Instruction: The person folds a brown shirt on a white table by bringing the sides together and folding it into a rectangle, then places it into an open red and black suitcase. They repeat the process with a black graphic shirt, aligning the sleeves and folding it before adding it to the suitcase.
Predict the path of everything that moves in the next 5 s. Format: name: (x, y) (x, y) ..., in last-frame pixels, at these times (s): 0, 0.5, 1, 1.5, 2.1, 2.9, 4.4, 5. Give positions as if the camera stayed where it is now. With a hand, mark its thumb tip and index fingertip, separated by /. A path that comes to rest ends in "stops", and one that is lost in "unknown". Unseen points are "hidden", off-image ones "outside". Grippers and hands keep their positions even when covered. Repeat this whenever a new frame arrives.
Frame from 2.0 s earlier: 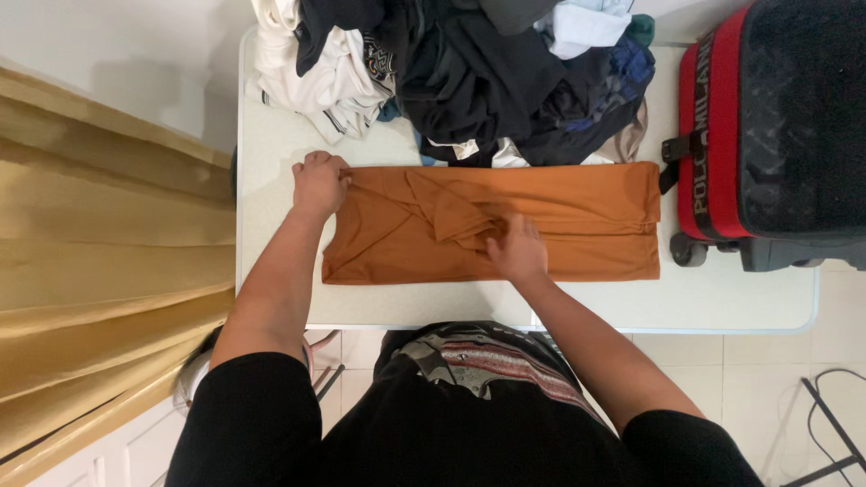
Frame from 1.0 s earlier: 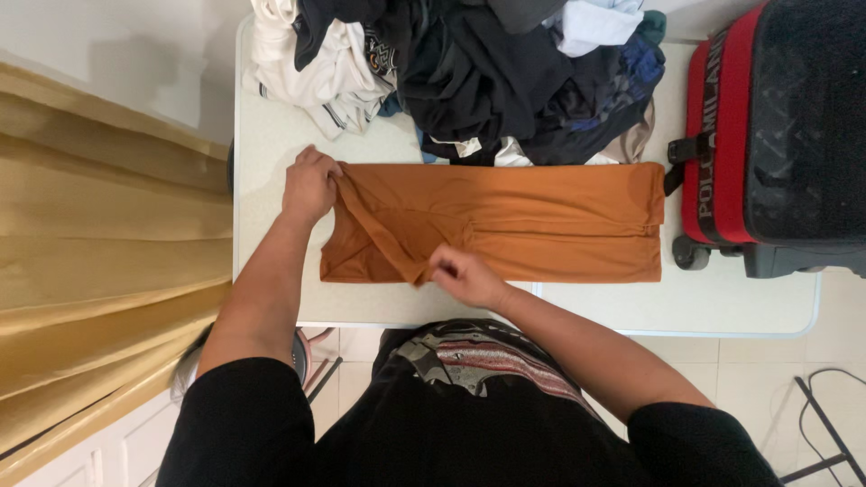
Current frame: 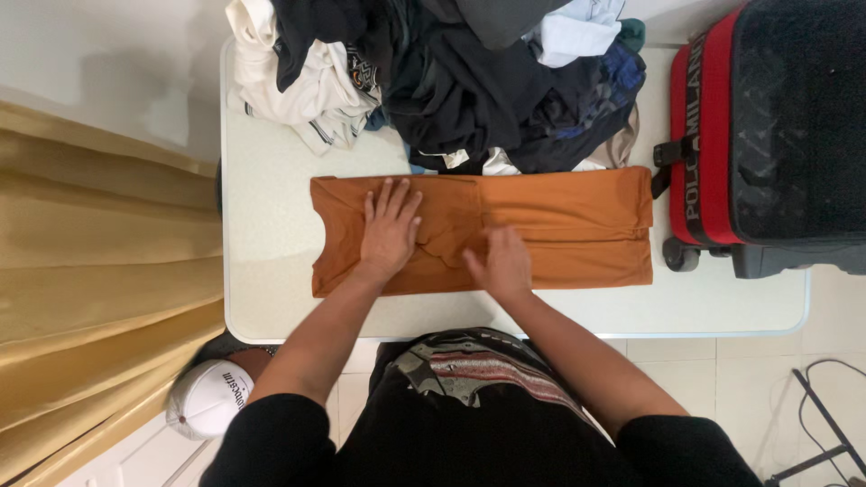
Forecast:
brown shirt: (482, 231) (479, 235) (480, 232) (479, 228) (476, 243) (483, 246) (422, 245) (474, 257)
left hand: (417, 220)/(418, 195) (439, 232)/(423, 190) (449, 250)/(425, 185) (450, 250)/(442, 190) (459, 290)/(458, 244) (485, 294)/(475, 251) (328, 251)/(346, 237) (364, 281)/(351, 248)
right hand: (469, 254)/(488, 234) (479, 283)/(471, 277) (470, 206)/(469, 186) (603, 258)/(630, 232) (609, 245)/(613, 249) (640, 235)/(628, 230) (367, 232)/(359, 219) (602, 226)/(587, 211)

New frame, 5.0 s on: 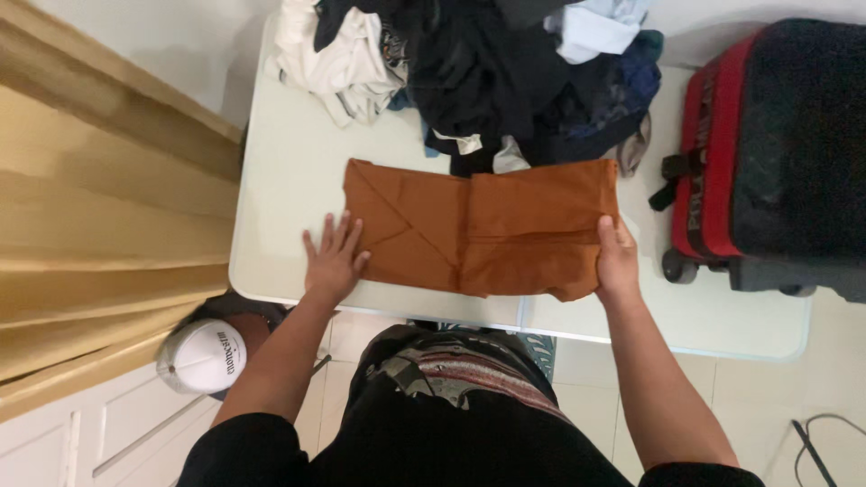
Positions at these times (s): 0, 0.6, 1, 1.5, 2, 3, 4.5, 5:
brown shirt: (474, 231) (477, 234) (473, 229) (478, 235) (474, 236) (478, 221) (531, 174) (565, 163)
left hand: (367, 250)/(359, 218) (361, 269)/(359, 235) (376, 273)/(369, 238) (401, 215)/(375, 212) (392, 208)/(385, 221) (371, 256)/(364, 245) (236, 117)/(264, 112) (174, 24)/(210, 45)
right hand: (604, 219)/(592, 204) (607, 265)/(628, 239) (602, 254)/(628, 231) (603, 273)/(619, 251) (627, 267)/(622, 248) (613, 285)/(617, 277) (820, 200)/(845, 181) outside

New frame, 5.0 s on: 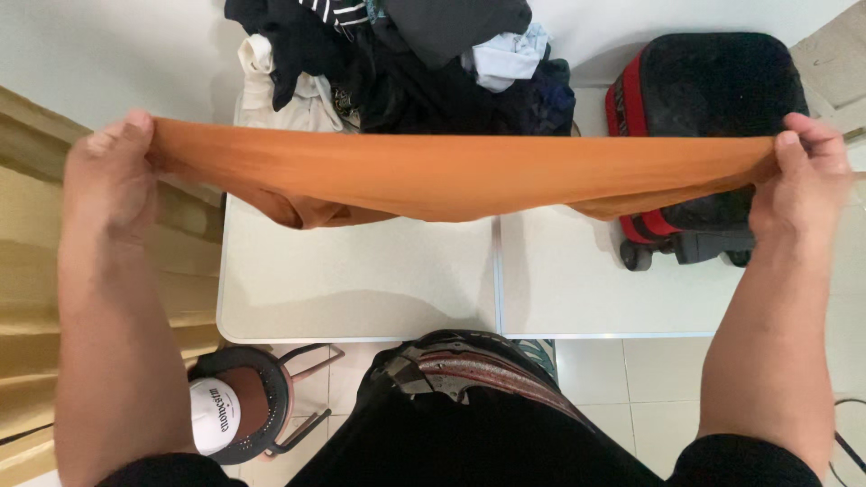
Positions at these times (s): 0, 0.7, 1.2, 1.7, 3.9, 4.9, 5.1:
brown shirt: (460, 173) (456, 140) (460, 137) (474, 142) (470, 32) (455, 166) (460, 181)
left hand: (138, 113)/(168, 126) (55, 5)/(95, 28) (95, 19)/(93, 11) (106, 6)/outside unknown
right hand: (783, 138)/(793, 125) outside (839, 85)/(856, 60) outside (822, 62)/(825, 52) (694, 158)/(690, 154) (692, 203)/(688, 196)

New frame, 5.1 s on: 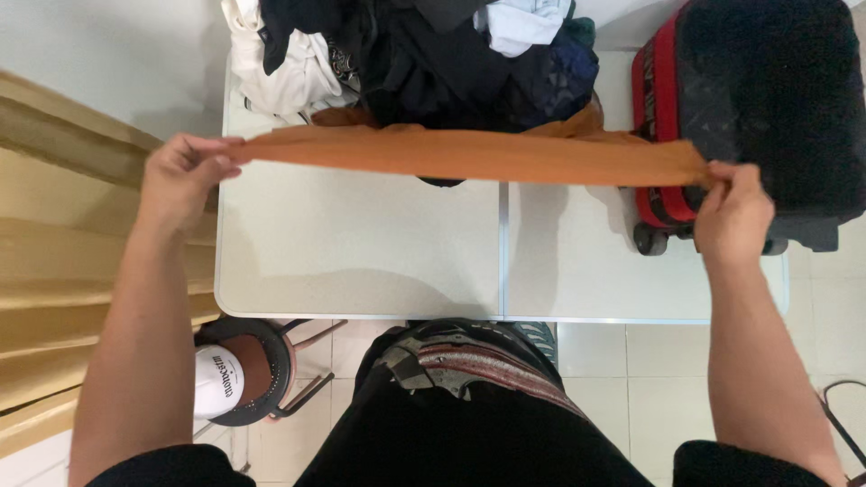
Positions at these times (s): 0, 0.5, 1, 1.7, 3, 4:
brown shirt: (471, 154) (464, 221) (462, 237) (458, 235) (436, 240) (449, 242)
left hand: (227, 161)/(224, 152) (304, 289)/(306, 284) (299, 311)/(305, 307) (325, 290)/(323, 287) (291, 304)/(300, 300) (306, 314)/(290, 312)
right hand: (721, 184)/(718, 176) (629, 277)/(625, 271) (627, 305)/(622, 291) (539, 230)/(543, 226) (402, 228)/(394, 214) (442, 308)/(443, 295)

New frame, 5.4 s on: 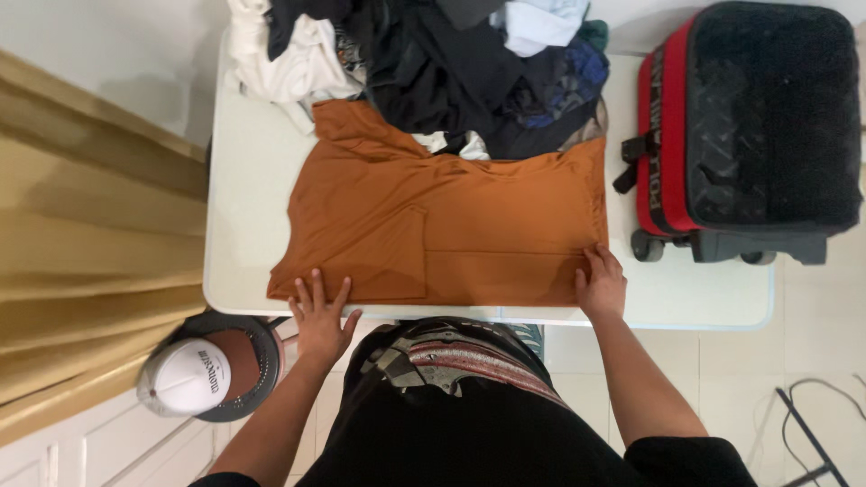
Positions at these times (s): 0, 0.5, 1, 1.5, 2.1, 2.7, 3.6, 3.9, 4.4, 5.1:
brown shirt: (444, 227) (444, 227) (459, 221) (454, 216) (448, 222) (454, 245) (449, 241) (446, 235) (462, 226) (457, 226)
left hand: (360, 309)/(347, 275) (348, 204)/(350, 193) (332, 145)/(303, 114) (314, 115)/(309, 115) (289, 157)/(288, 134) (295, 262)/(302, 246) (271, 182)/(275, 200) (268, 166)/(274, 173) (283, 189)/(263, 170) (359, 251)/(367, 250)
right hand: (577, 271)/(586, 248) (578, 190)/(579, 183) (597, 158)/(605, 141) (622, 144)/(623, 139) (633, 169)/(636, 165) (615, 240)/(613, 232) (582, 237)/(589, 211) (577, 243)/(587, 213) (593, 229)/(602, 201) (453, 252)/(444, 213)

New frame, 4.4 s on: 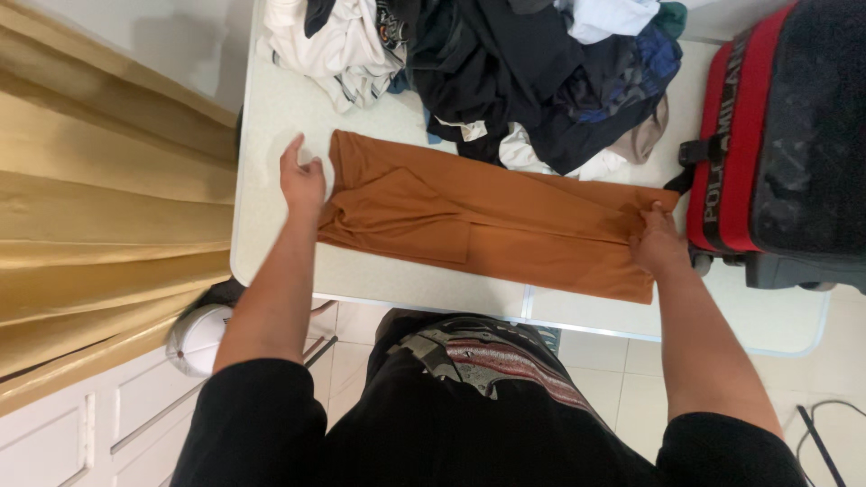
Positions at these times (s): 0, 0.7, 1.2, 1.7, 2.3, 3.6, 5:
left hand: (321, 162)/(302, 140) (395, 236)/(404, 236) (354, 200)/(380, 179) (322, 161)/(337, 139) (341, 155)/(342, 144) (390, 184)/(382, 150) (393, 183)/(377, 145)
right hand: (630, 239)/(644, 211) (488, 247)/(486, 207) (412, 269)/(414, 256) (414, 271)/(417, 258) (466, 212)/(465, 219) (469, 221)/(487, 198) (451, 241)/(438, 226)

